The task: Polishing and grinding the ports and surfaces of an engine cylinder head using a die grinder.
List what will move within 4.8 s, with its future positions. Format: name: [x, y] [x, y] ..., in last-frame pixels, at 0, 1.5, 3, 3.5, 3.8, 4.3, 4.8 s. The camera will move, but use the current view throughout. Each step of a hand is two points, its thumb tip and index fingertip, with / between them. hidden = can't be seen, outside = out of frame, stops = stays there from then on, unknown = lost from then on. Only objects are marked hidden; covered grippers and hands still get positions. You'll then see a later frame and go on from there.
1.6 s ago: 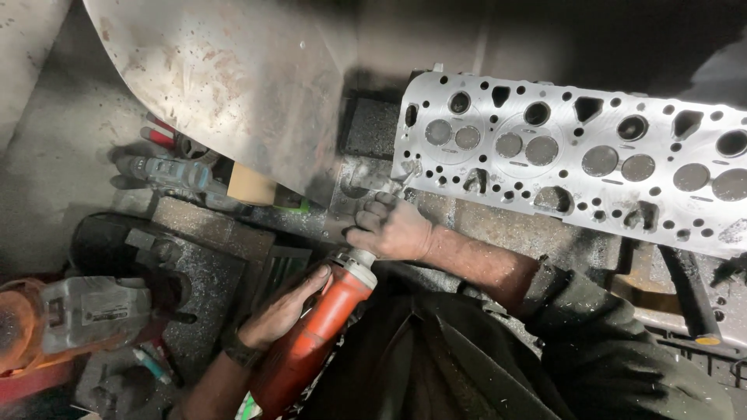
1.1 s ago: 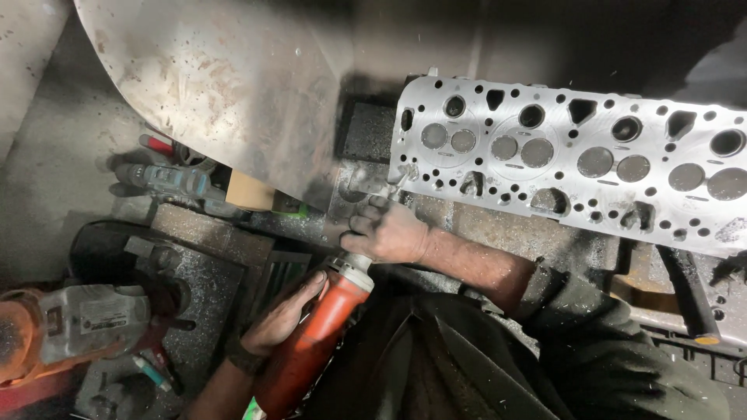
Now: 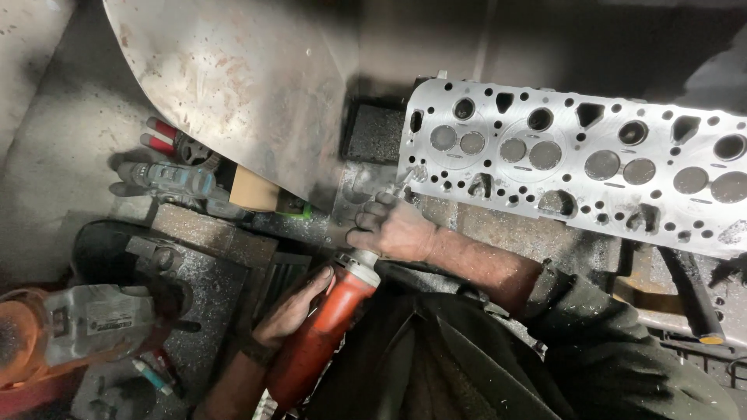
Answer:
left hand: [324, 276]/[333, 294] [325, 276]/[334, 293] [323, 281]/[339, 276] [323, 279]/[336, 290] [321, 284]/[332, 277] [321, 284]/[332, 277] [324, 280]/[338, 274]

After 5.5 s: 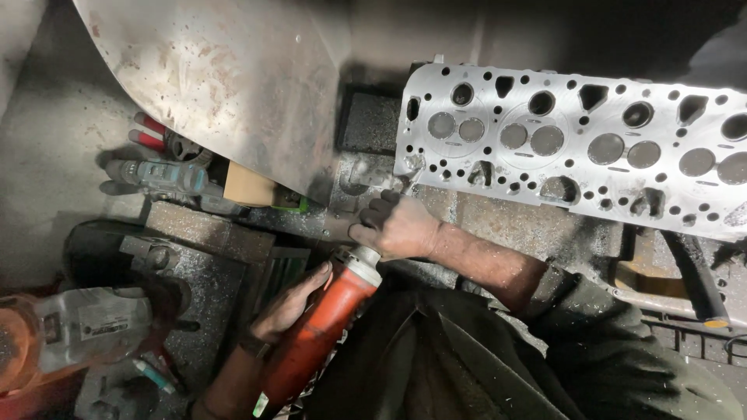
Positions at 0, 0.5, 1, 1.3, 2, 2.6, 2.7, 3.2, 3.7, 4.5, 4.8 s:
left hand: [324, 273]/[336, 266] [319, 278]/[324, 296] [319, 277]/[326, 297] [318, 283]/[333, 278] [318, 281]/[335, 287] [319, 282]/[333, 275] [320, 280]/[337, 274] [319, 290]/[331, 273] [325, 268]/[332, 260] stops

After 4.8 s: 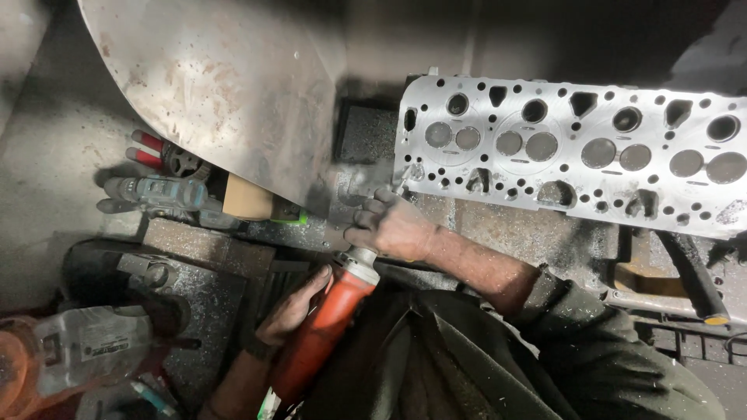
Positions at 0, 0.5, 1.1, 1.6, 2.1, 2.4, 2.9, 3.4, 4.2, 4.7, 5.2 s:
left hand: [324, 277]/[335, 270] [316, 292]/[329, 280] [324, 279]/[335, 291] [328, 277]/[335, 293] [339, 274]/[347, 265] [337, 272]/[346, 265] [330, 267]/[334, 292] [338, 271]/[346, 263] [345, 268]/[351, 263] [337, 270]/[359, 279] [334, 274]/[342, 268]
right hand: [352, 235]/[357, 234] [367, 241]/[353, 234] [368, 241]/[355, 232] [370, 238]/[358, 231] [350, 234]/[361, 233] [353, 232]/[364, 233] stops

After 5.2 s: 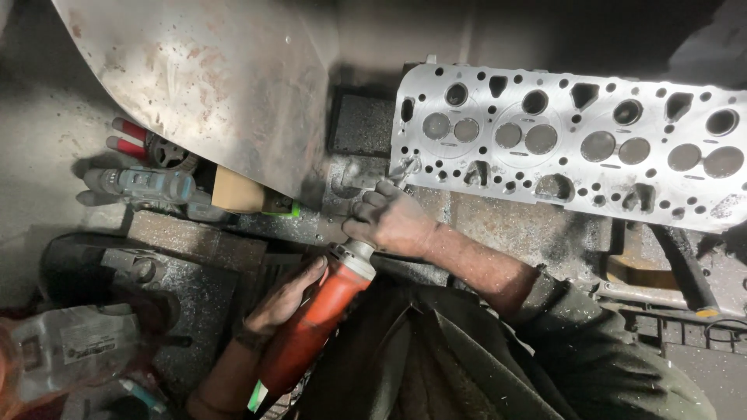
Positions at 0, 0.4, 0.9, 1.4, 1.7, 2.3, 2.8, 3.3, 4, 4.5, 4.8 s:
left hand: [324, 266]/[332, 260] [324, 266]/[336, 260] [324, 266]/[335, 258] [326, 266]/[336, 259] [322, 266]/[333, 261] [320, 268]/[330, 261] [321, 274]/[334, 269] [312, 280]/[326, 293] [310, 285]/[325, 279] [311, 286]/[323, 285] [315, 278]/[324, 298]
right hand: [347, 225]/[356, 226] [349, 225]/[357, 225] [348, 223]/[356, 225] [348, 223]/[358, 225] [352, 227]/[359, 228] [353, 224]/[359, 225] [354, 230]/[362, 231] [359, 227]/[360, 230] [359, 229]/[360, 229] [351, 232]/[355, 232] [362, 231]/[357, 230]

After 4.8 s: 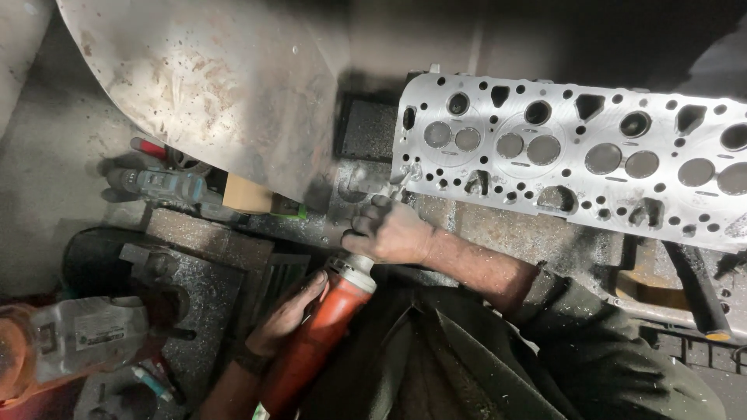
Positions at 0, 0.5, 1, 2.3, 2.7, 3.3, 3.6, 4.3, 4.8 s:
orange die grinder: [336, 307] [341, 304] [340, 301] [335, 303] [336, 300] [335, 299] [329, 292] [322, 281] [320, 278]
left hand: [317, 280]/[325, 300] [323, 313]/[329, 279] [322, 280]/[335, 289] [315, 275]/[326, 295] [334, 272]/[337, 270] [329, 273]/[335, 267] [319, 265]/[333, 261] [309, 260]/[322, 248] [317, 264]/[318, 266]
right hand: [361, 236]/[356, 234] [364, 233]/[360, 234] [352, 239]/[357, 234] [363, 235]/[351, 233] [350, 238]/[359, 235] [348, 234]/[352, 232] [351, 229]/[353, 228] [344, 227]/[350, 224] [345, 235]/[348, 215]

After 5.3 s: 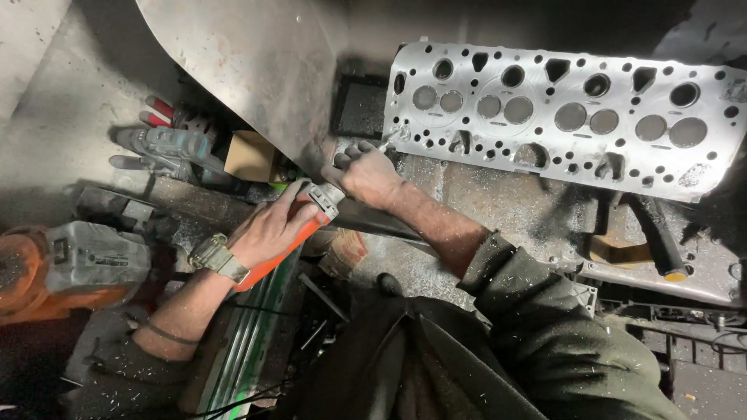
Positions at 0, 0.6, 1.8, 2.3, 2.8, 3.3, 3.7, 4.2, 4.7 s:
left hand: [317, 207]/[311, 183] [319, 202]/[307, 186] [319, 200]/[309, 182] [321, 204]/[309, 188] [326, 204]/[309, 190] [327, 207]/[307, 196] stops

